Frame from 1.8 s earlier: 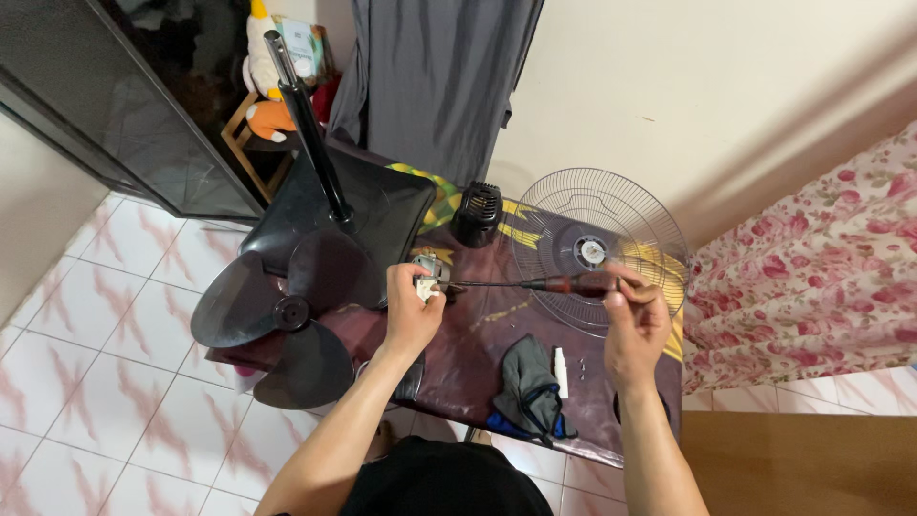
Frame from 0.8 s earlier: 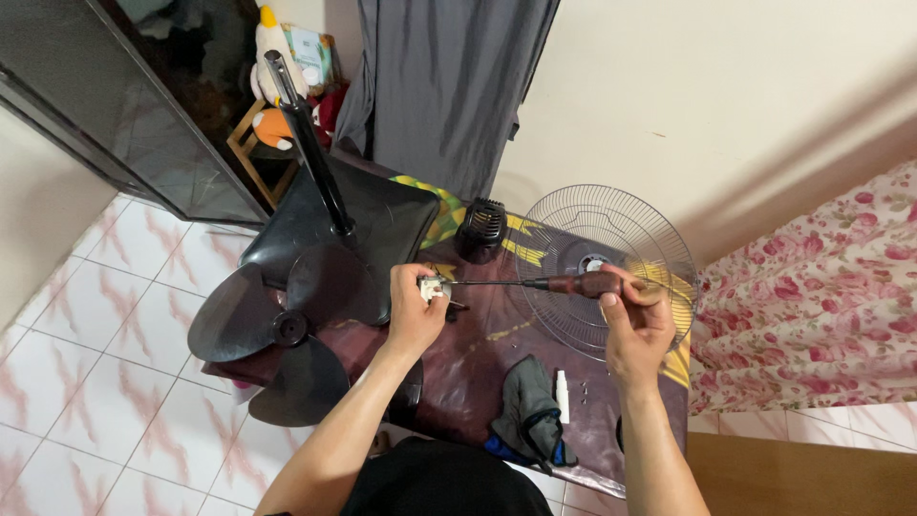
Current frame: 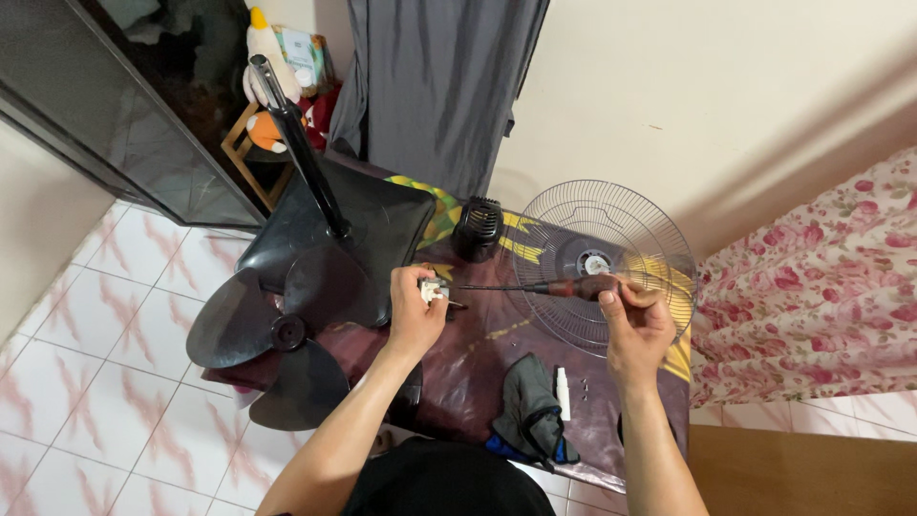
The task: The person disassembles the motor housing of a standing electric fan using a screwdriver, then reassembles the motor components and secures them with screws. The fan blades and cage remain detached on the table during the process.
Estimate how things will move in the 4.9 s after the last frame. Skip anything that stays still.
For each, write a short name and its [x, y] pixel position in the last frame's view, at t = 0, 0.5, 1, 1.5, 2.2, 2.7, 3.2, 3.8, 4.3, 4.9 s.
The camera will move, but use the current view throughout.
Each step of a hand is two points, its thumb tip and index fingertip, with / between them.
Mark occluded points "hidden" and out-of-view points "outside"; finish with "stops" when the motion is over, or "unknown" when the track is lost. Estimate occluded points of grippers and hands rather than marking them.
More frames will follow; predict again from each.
long screwdriver with dark red handle: [550, 288] [554, 311] [553, 315] [552, 318] [545, 327] [531, 350] [526, 346] [523, 343] stops
left hand: [438, 291]/[427, 274] [449, 299]/[440, 276] [452, 303]/[444, 282] [450, 304]/[443, 281] [443, 311]/[439, 285] [432, 309]/[434, 286] [430, 309]/[429, 286] [427, 311]/[424, 287] stops
right hand: [608, 294]/[624, 299] [600, 328]/[609, 309] [594, 331]/[603, 312] [592, 337]/[603, 319] [584, 351]/[594, 330] [570, 359]/[564, 375] [557, 378]/[557, 358] [556, 372]/[559, 351] [554, 370]/[560, 346] [553, 378]/[560, 356]

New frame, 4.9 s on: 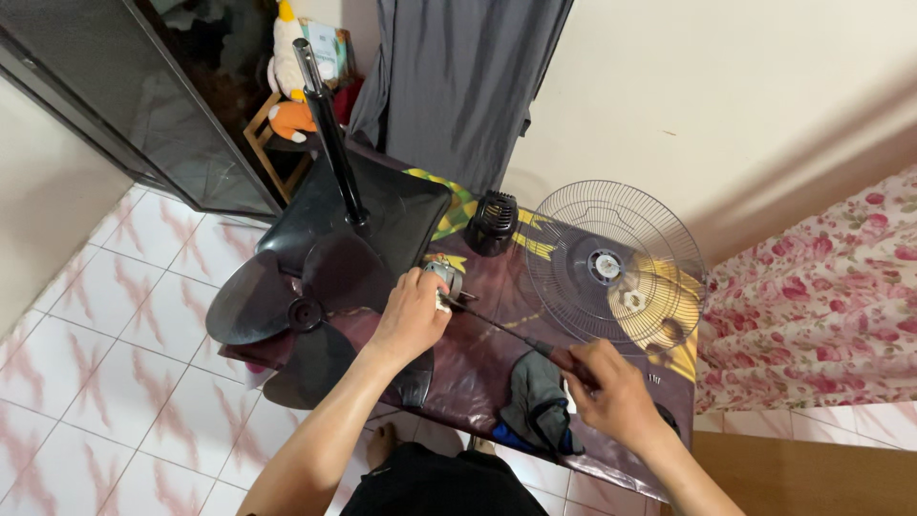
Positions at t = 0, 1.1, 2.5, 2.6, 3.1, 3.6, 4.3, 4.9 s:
long screwdriver with dark red handle: [533, 344] [534, 357] [553, 344] [555, 343] [564, 330] [531, 348] [525, 311] [525, 311]
small white and grey oscillation gearbox: [441, 300] [445, 299] [441, 288] [443, 286] [435, 276] [434, 280] [445, 306] [460, 334]
left hand: [442, 310]/[440, 287] [444, 307]/[444, 285] [445, 309]/[440, 270] [445, 305]/[440, 267] [437, 291]/[431, 258] [420, 273]/[435, 263] [437, 307]/[442, 291] [456, 338]/[452, 329]
right hand: [568, 376]/[575, 354] [566, 381]/[570, 374] [595, 371]/[595, 348] [595, 371]/[595, 348] [596, 364]/[603, 347] [532, 377]/[535, 362] [450, 339]/[461, 324] [472, 363]/[482, 338]

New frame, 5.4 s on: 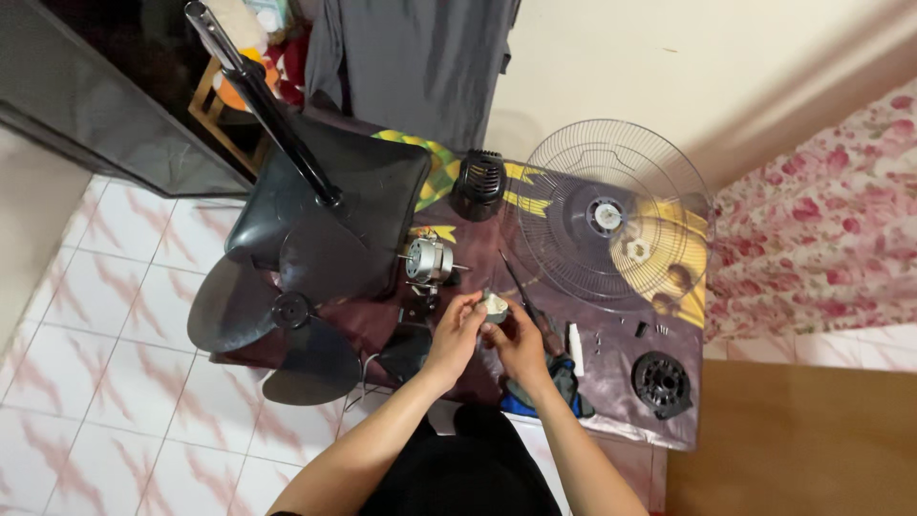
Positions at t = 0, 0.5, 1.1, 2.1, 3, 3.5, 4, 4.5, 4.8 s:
small white and grey oscillation gearbox: [494, 305] [524, 298] [521, 304] [497, 297] [487, 268] [491, 274] [508, 282] [498, 292] [502, 295]
silver fan motor with black neck housing: [428, 262] [441, 261] [428, 264] [426, 264] [426, 260] [421, 250] [432, 226] [438, 246] [449, 251]
left hand: [483, 307]/[484, 295] [458, 299]/[422, 281] [447, 299]/[417, 289] [437, 287]/[442, 289] [446, 293]/[445, 286] [444, 301]/[441, 277] [453, 293]/[458, 262] [457, 327]/[466, 286] [467, 336]/[475, 296]
right hand: [485, 326]/[493, 302] [523, 307]/[517, 297] [520, 313]/[514, 308] [493, 306]/[488, 302] [483, 274]/[479, 272] [487, 281]/[484, 278] [501, 291]/[500, 287] [496, 305]/[485, 296] [500, 311]/[491, 296]

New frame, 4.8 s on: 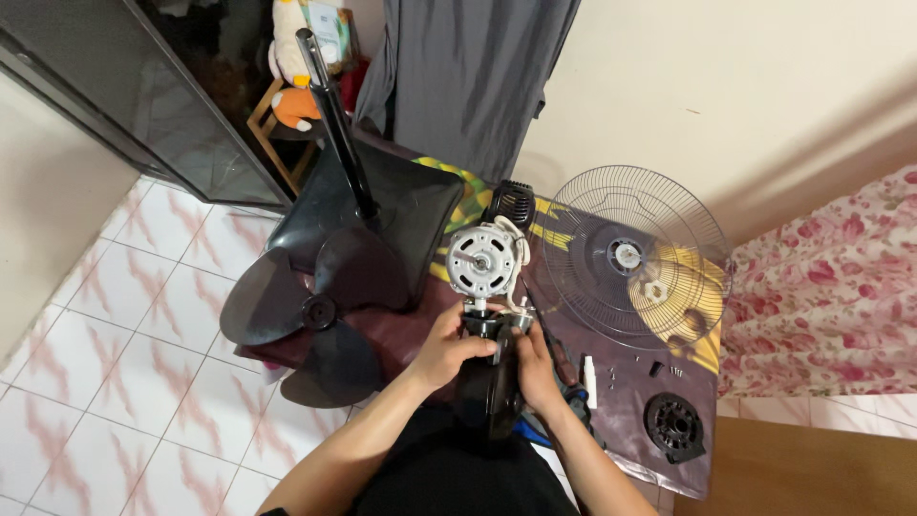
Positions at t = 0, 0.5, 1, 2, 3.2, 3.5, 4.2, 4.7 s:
silver fan motor with black neck housing: [483, 265] [481, 265] [462, 277] [453, 299] [481, 279] [478, 278] [479, 281] [470, 284]
left hand: [491, 347]/[502, 311] [510, 336]/[495, 310] [486, 341]/[476, 311] [469, 367]/[464, 336] [449, 251]/[477, 259] [457, 276]/[467, 259] [469, 297]/[464, 277] [467, 303]/[452, 269]
right hand: [519, 333]/[511, 318] [525, 336]/[524, 317] [509, 332]/[531, 314] [517, 335]/[537, 310] [474, 397]/[488, 355] [479, 389]/[504, 347] [480, 387]/[507, 348] [479, 395]/[495, 352]

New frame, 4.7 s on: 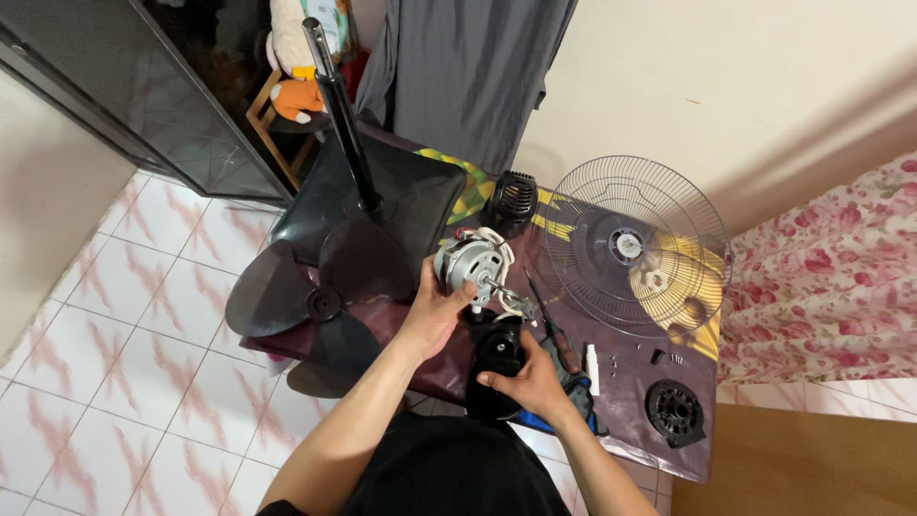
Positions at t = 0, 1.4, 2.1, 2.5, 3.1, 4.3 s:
silver fan motor with black neck housing: [474, 268] [461, 250] [473, 269] [468, 267] [487, 262] [475, 273]
left hand: [472, 285]/[457, 253] [446, 259]/[437, 237] [436, 261]/[486, 270] [434, 256]/[481, 257] [477, 270]/[470, 245] [464, 264]/[463, 253]
right hand: [483, 378]/[498, 336] [456, 353]/[491, 326] [508, 289]/[514, 273] [512, 284]/[512, 268] [518, 269]/[526, 264] [497, 311]/[517, 284]

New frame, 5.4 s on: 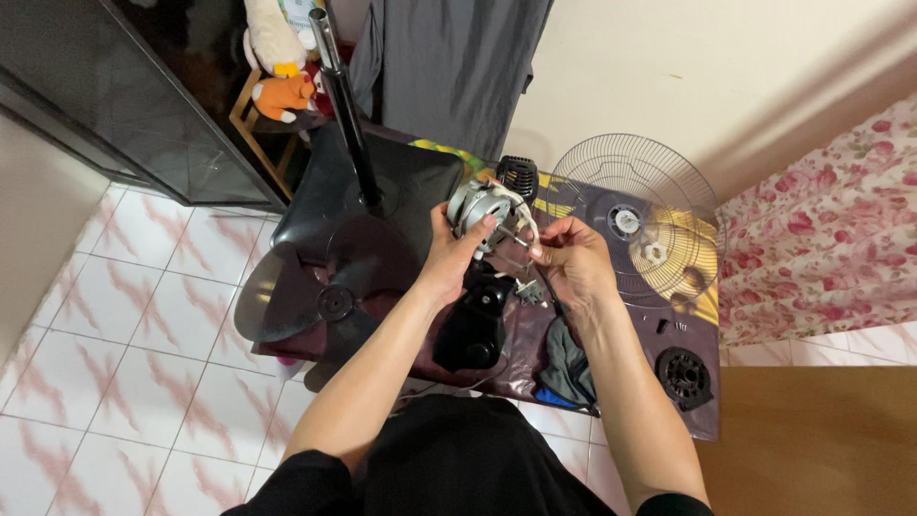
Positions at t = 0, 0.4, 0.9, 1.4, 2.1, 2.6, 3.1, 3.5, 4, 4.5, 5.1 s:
silver fan motor with black neck housing: [481, 214] [478, 217] [482, 225] [482, 227] [479, 231] [477, 232] [494, 234] [495, 236] [486, 224] stops
left hand: [488, 218]/[465, 204] [489, 226]/[459, 203] [494, 236]/[467, 209] [495, 244]/[464, 211] [499, 248]/[458, 219] [487, 244]/[457, 222] [484, 246]/[475, 220] [492, 253]/[471, 222] [481, 240]/[460, 216] [480, 233]/[459, 213] [478, 241]/[459, 214]
right hand: [537, 244]/[551, 232] [532, 256]/[548, 243] [529, 268]/[545, 250] [528, 275]/[545, 253] [533, 264]/[549, 260] [543, 270]/[546, 258] [499, 308]/[512, 255] [487, 302]/[510, 262] [510, 298]/[519, 283] [529, 276]/[544, 275] [502, 299]/[504, 281]

